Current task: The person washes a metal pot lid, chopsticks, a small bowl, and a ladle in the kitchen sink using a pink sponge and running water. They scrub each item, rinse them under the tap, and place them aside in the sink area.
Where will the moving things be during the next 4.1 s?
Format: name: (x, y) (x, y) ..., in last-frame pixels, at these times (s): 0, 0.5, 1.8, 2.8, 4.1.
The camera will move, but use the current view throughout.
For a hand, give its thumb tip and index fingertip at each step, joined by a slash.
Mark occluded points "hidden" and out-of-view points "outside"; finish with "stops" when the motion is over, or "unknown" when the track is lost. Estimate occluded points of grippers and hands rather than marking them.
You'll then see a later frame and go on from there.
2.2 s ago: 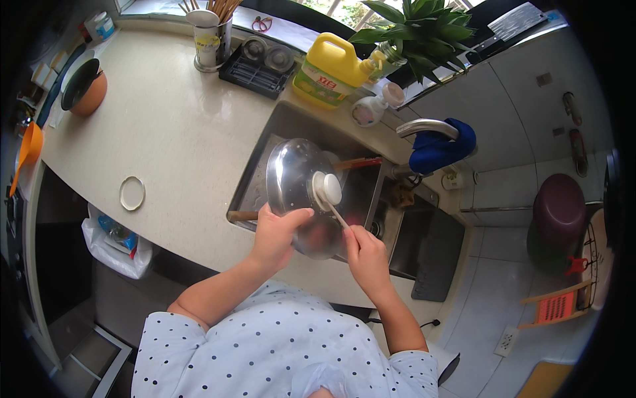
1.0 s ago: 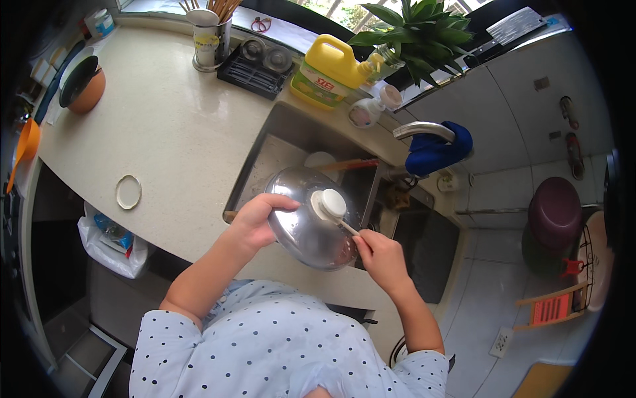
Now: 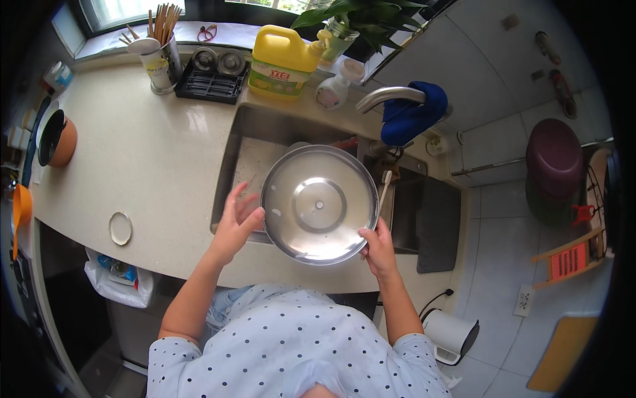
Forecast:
steel pot lid with white knob: (319, 204) (304, 202) (309, 196) (319, 208) (253, 190)
cream toothbrush: (383, 197) (361, 200) (335, 204) (339, 184) (337, 214)
left hand: (265, 214)/(255, 188) (271, 249)/(285, 222) (271, 250)/(287, 222) (282, 256)/(295, 227) (236, 217)/(234, 199)
right hand: (361, 229)/(360, 216) (382, 225)/(374, 209) (369, 234)/(349, 215) (363, 218)/(346, 198) (348, 227)/(345, 220)

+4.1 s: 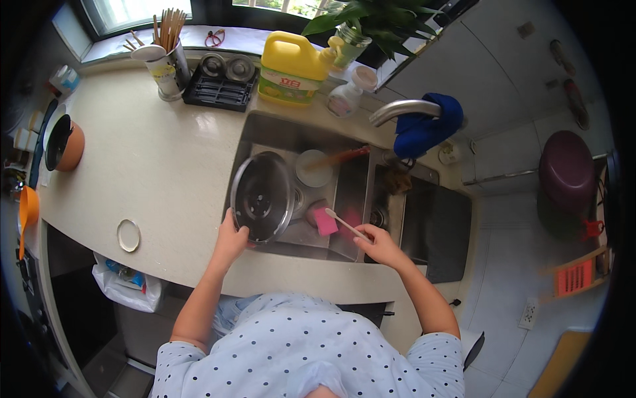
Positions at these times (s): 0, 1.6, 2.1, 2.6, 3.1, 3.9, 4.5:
steel pot lid with white knob: (262, 198) (205, 167) stops
cream toothbrush: (347, 225) (263, 172) (325, 194) (322, 193) (309, 210) (222, 83) (230, 89)
left hand: (244, 227)/(243, 209) (177, 163)/(182, 151) (240, 213)/(248, 210) (234, 226)/(242, 221) (268, 235)/(274, 229) (255, 241)/(260, 234) (259, 236)/(264, 230)
right hand: (358, 239)/(355, 231) (259, 188)/(259, 185) (327, 200)/(327, 198) (341, 201)/(334, 197) (317, 223)/(311, 215) (241, 83)/(239, 84) (273, 161)/(271, 157)

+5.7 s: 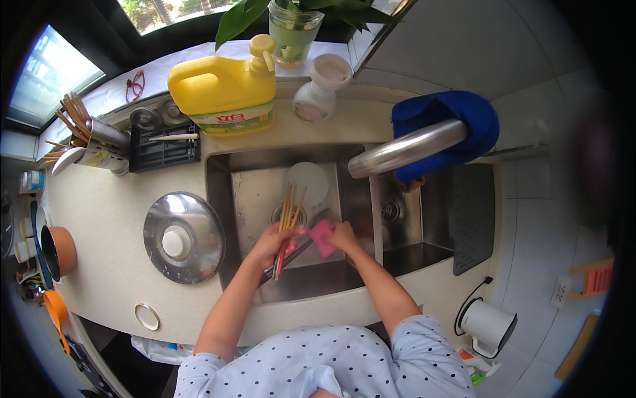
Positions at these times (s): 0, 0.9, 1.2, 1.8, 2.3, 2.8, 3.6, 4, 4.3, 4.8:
bunch of wooden chopsticks with red ends: (285, 231) (276, 236) (281, 252) (280, 261) (280, 245) (237, 262) (179, 247) (172, 244) stops
pink sponge: (323, 238) (276, 236) (278, 245) (323, 210) (278, 263) (311, 276) (310, 278) (308, 276) (314, 270) (347, 277)
left hand: (292, 230)/(295, 229) (282, 242)/(287, 231) (286, 256)/(291, 249) (281, 262)/(288, 260) (282, 244)/(288, 244) (242, 272)/(241, 247) (177, 259)/(175, 248) (177, 260)/(170, 253) (277, 225)/(268, 220) (283, 182)/(283, 169)
right hand: (328, 235)/(335, 223) (290, 233)/(282, 218) (290, 238)/(279, 228) (325, 202)/(315, 201) (290, 271)/(284, 259) (310, 274)/(309, 261) (309, 278)/(308, 264) (308, 274)/(308, 261) (313, 270)/(314, 255) (347, 275)/(349, 262)

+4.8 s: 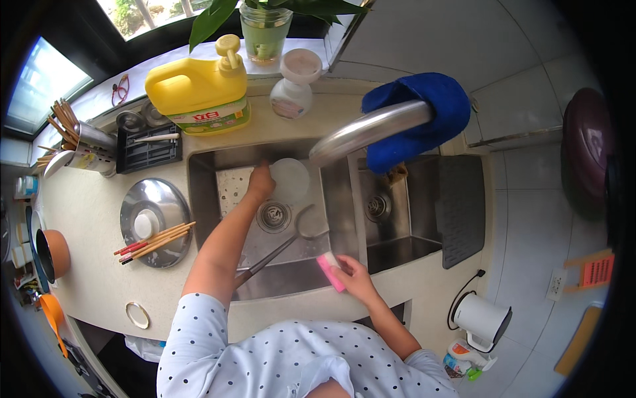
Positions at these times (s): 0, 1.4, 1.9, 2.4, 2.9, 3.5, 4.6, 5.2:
pink sponge: (331, 272) (301, 211) (273, 228) (276, 238) (280, 193) (268, 254) (317, 253) (311, 252)
small pale blue bowl: (288, 180) (279, 198) (277, 206) (264, 209) (279, 227) (254, 224) (210, 278) (165, 302)
left hand: (267, 179)/(267, 166) (273, 193)/(258, 181) (255, 196)/(264, 194) (251, 206)/(249, 200) (275, 241)/(281, 234) (252, 229)/(247, 224) (194, 289)/(184, 277) (181, 290)/(170, 281)
right hand: (331, 269)/(333, 257) (305, 209)/(314, 201) (269, 220)/(264, 210) (279, 233)/(276, 221) (287, 192)/(276, 189) (271, 240)/(258, 236) (320, 251)/(316, 240) (312, 250)/(311, 236)

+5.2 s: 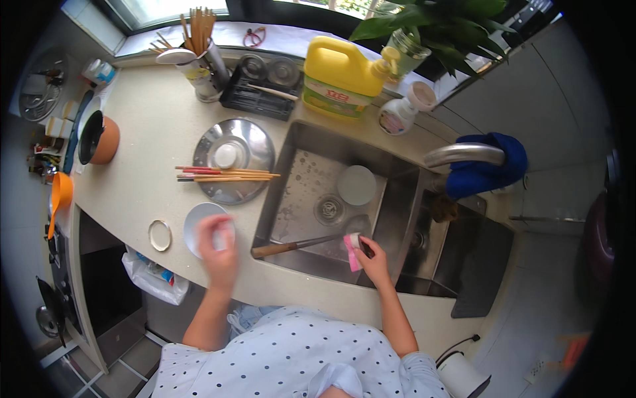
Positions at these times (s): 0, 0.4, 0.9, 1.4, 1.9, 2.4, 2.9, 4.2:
pink sponge: (353, 252) (364, 259) (372, 252) (359, 210) (364, 219) (370, 231) (336, 212) (351, 223)
small pale blue bowl: (356, 185) (356, 185) (355, 207) (354, 215) (351, 239) (333, 210) (343, 224) (330, 231)
left hand: (234, 226)/(229, 213) (342, 197)/(339, 191) (343, 211)/(338, 196) (357, 215)/(348, 200) (349, 209)/(347, 207) (323, 218)/(330, 208) (338, 236)/(342, 235) (320, 246)/(331, 245)
right hand: (355, 250)/(359, 238) (366, 258)/(372, 246) (374, 250)/(380, 242) (355, 211)/(362, 209) (351, 229)/(349, 225) (366, 236)/(374, 225) (356, 214)/(339, 212) (356, 233)/(360, 217)

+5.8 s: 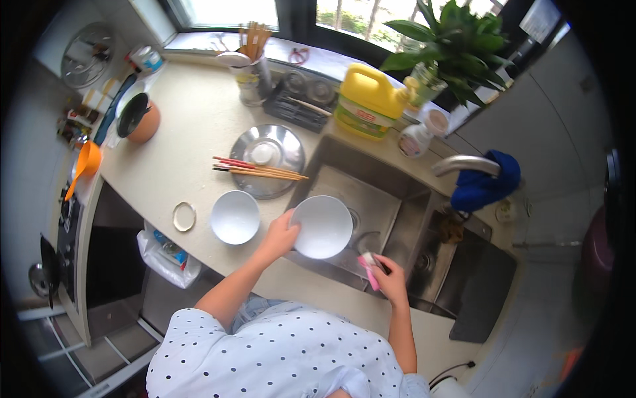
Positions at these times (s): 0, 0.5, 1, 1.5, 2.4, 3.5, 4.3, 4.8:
pink sponge: (370, 270) (373, 275) (367, 278) (356, 266) (360, 240) (350, 226) (366, 221) (380, 231)
small pale blue bowl: (321, 227) (239, 216) (233, 216) stops
steel ladle with wooden handle: (356, 246) (356, 246) (318, 256) (353, 264) (376, 319) (303, 303) (317, 299) (314, 280)
left hand: (297, 224)/(301, 210) (217, 221)/(212, 220) (296, 259)/(302, 251) (330, 256)/(327, 260) (286, 286)/(299, 270) (335, 243)/(341, 245) (348, 244)/(340, 249) (340, 220)/(343, 220)
right hand: (373, 268)/(374, 257) (373, 272)/(375, 260) (371, 276)/(374, 266) (360, 260)/(367, 252) (363, 243)/(363, 237) (355, 223)/(355, 210) (369, 220)/(373, 212) (387, 219)/(380, 216)

